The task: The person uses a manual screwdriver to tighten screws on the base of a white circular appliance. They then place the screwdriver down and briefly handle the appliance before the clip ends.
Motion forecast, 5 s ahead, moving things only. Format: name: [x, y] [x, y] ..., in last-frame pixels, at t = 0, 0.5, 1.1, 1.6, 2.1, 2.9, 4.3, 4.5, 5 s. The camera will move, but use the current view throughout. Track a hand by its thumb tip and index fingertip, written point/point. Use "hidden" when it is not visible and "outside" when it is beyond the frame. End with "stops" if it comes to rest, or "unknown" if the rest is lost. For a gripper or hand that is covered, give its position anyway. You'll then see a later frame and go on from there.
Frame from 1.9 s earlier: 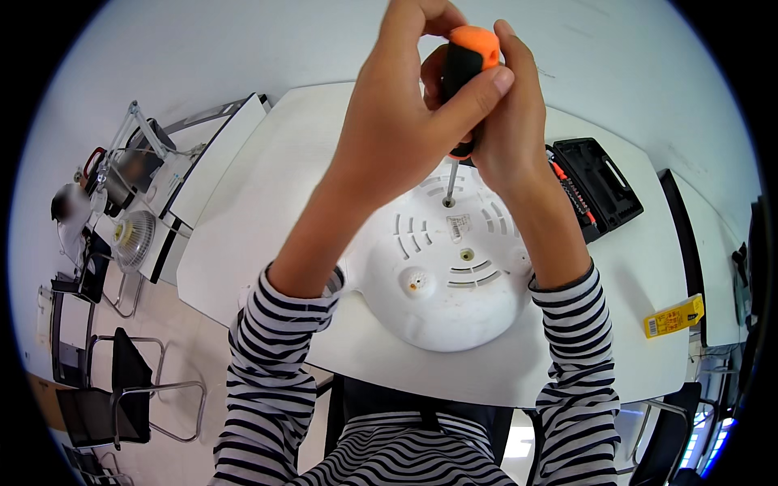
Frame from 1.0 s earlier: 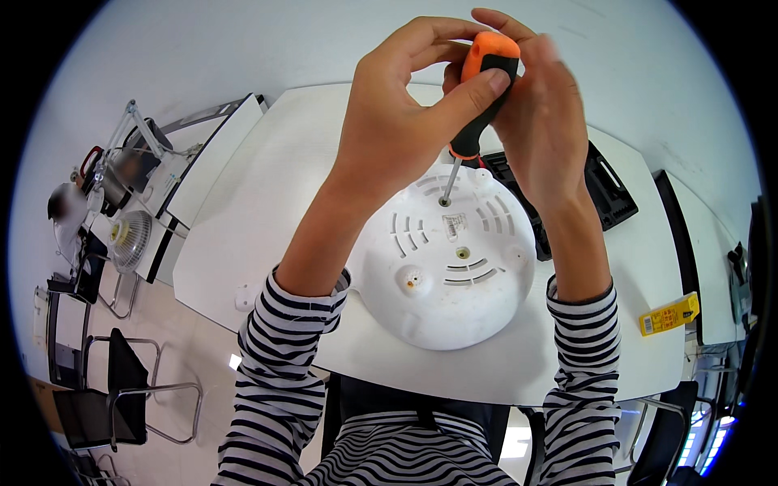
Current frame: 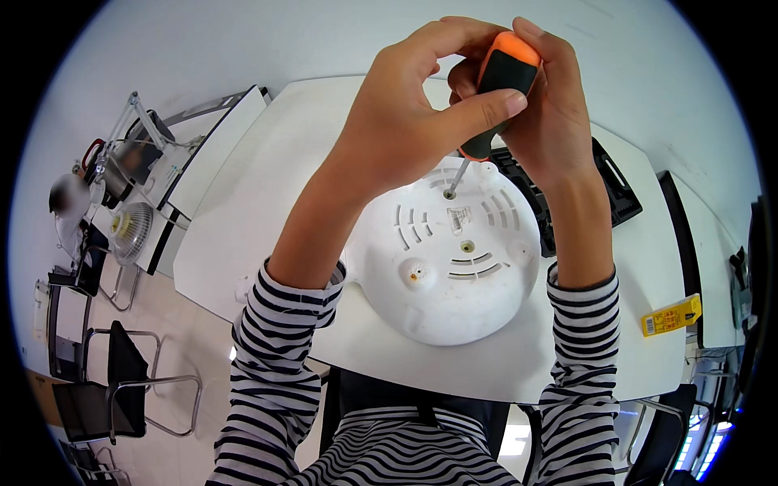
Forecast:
orange and black screwdriver: [491, 106] [492, 101] [490, 81] [470, 80] [501, 91] [470, 107] [488, 106] [485, 92] [470, 103]
left hand: [522, 110]/[508, 41] [495, 104]/[484, 43] [526, 68]/[503, 36] [516, 72]/[486, 26] [531, 96]/[525, 46] [494, 52]/[478, 12] [536, 85]/[522, 34] [505, 74]/[478, 34] [489, 77]/[477, 33]
right hand: [529, 13]/[449, 37] [496, 6]/[395, 29] [498, 20]/[445, 35] [522, 34]/[447, 31] [520, 47]/[464, 33] [509, 10]/[442, 55] [519, 13]/[436, 33] [539, 28]/[443, 33] [510, 3]/[427, 43]

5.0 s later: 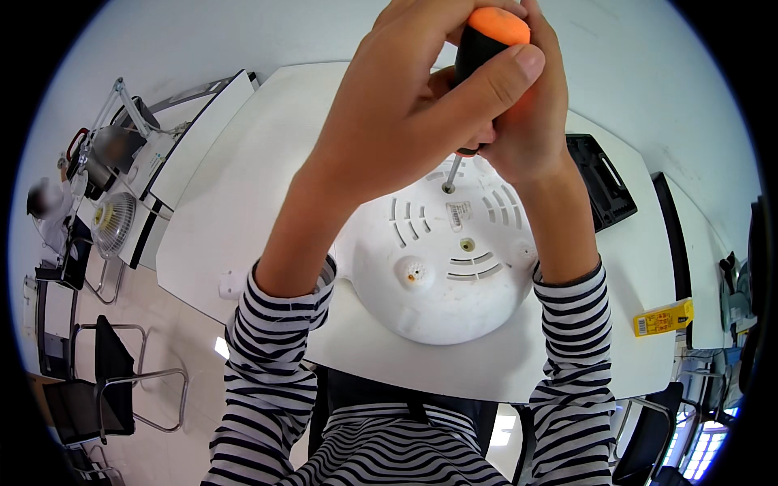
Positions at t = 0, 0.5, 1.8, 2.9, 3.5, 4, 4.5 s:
orange and black screwdriver: [479, 91] [494, 91] [497, 92] [527, 102] [500, 89] [490, 93] [493, 80]
left hand: [507, 64]/[493, 17] [540, 87]/[520, 26] [531, 111]/[509, 47] [346, 245]/[342, 208] [341, 272]/[330, 244] stops
right hand: outside/[434, 25] [498, 41]/[424, 19] [513, 49]/[442, 73] [577, 15]/[512, 32] outside outside/[492, 6] outside

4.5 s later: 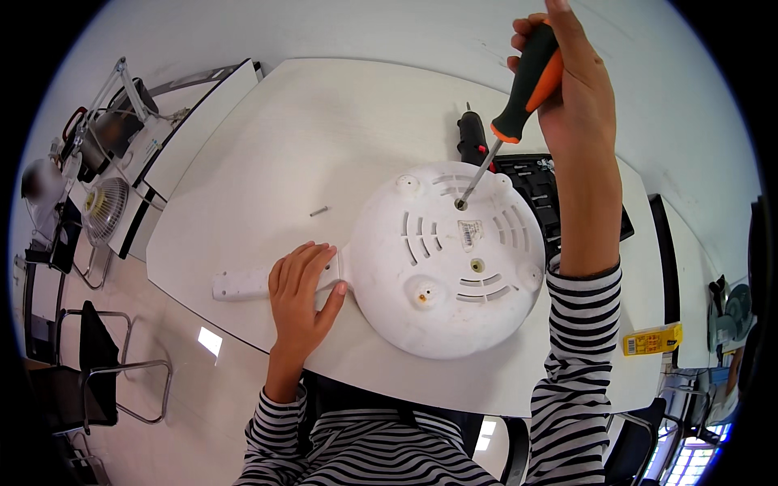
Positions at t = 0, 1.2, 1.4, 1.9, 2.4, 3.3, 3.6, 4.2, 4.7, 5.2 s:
orange and black screwdriver: [521, 103] [553, 128] [539, 129] [529, 124] [542, 141] [546, 126] [542, 126] [527, 120] [524, 124] [530, 118]
right hand: outside/[530, 16] [616, 50]/[576, 60] [581, 40]/[546, 43] [627, 24]/[551, 49] [663, 84]/[565, 99] [621, 52]/[562, 61] [613, 41]/[557, 53] [618, 44]/[535, 41] [577, 0]/[523, 51] [543, 21]/[544, 58]

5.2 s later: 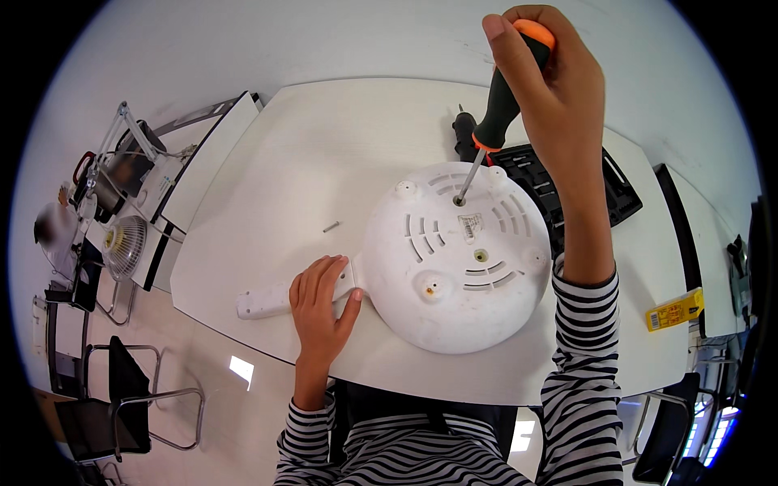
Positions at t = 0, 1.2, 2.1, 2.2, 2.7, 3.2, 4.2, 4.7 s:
orange and black screwdriver: [502, 107] [512, 120] [512, 104] [517, 107] [519, 117] [508, 119] [491, 107] [509, 107]
right hand: [490, 14]/[506, 48] [568, 29]/[507, 18] outside/[512, 24] [553, 0]/[527, 26] [606, 16]/[523, 43] outside/[516, 39] [520, 11]/[476, 29] [528, 51]/[528, 14]

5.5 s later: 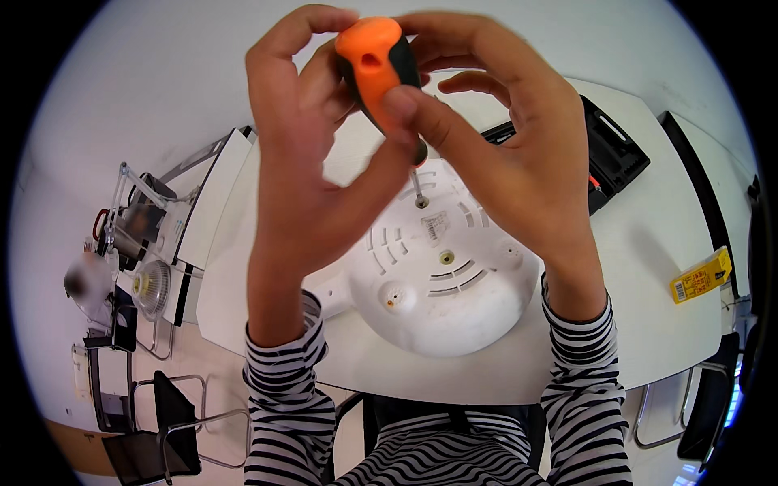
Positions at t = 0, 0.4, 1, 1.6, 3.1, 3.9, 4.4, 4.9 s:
orange and black screwdriver: [391, 107] [396, 104] [374, 121] [368, 116] [384, 127] [377, 117] [349, 123] [375, 119]
left hand: [401, 114]/[336, 12] [371, 75]/[327, 12] [387, 69]/[361, 15] [396, 67]/[366, 10] [393, 106]/[366, 10] [368, 100]/[333, 9] [344, 68]/[311, 29] [386, 106]/[346, 24]
right hand: [394, 98]/[392, 39] [413, 93]/[413, 24] [480, 80]/[442, 13] [528, 50]/[488, 10] [544, 27]/[509, 2] [546, 27]/[516, 7] [544, 26]/[513, 6] [554, 31]/[519, 14]

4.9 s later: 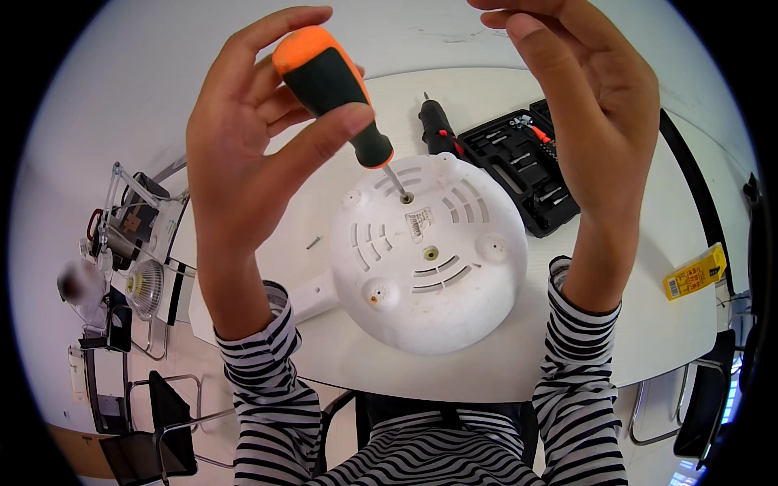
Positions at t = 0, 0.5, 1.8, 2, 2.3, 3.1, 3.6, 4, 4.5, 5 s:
orange and black screwdriver: [348, 115] [323, 106] [336, 114] [339, 110] [328, 118] [339, 104] [352, 110] [380, 100] [381, 101] [389, 97]
left hand: [358, 102]/[319, 23] [341, 64]/[299, 34] [296, 64]/[286, 10] [298, 74]/[288, 9] [334, 61]/[310, 16] [280, 37]/[334, 14] [350, 58]/[336, 11] [366, 69]/[340, 18] [369, 89]/[324, 4] [368, 92]/[322, 4]

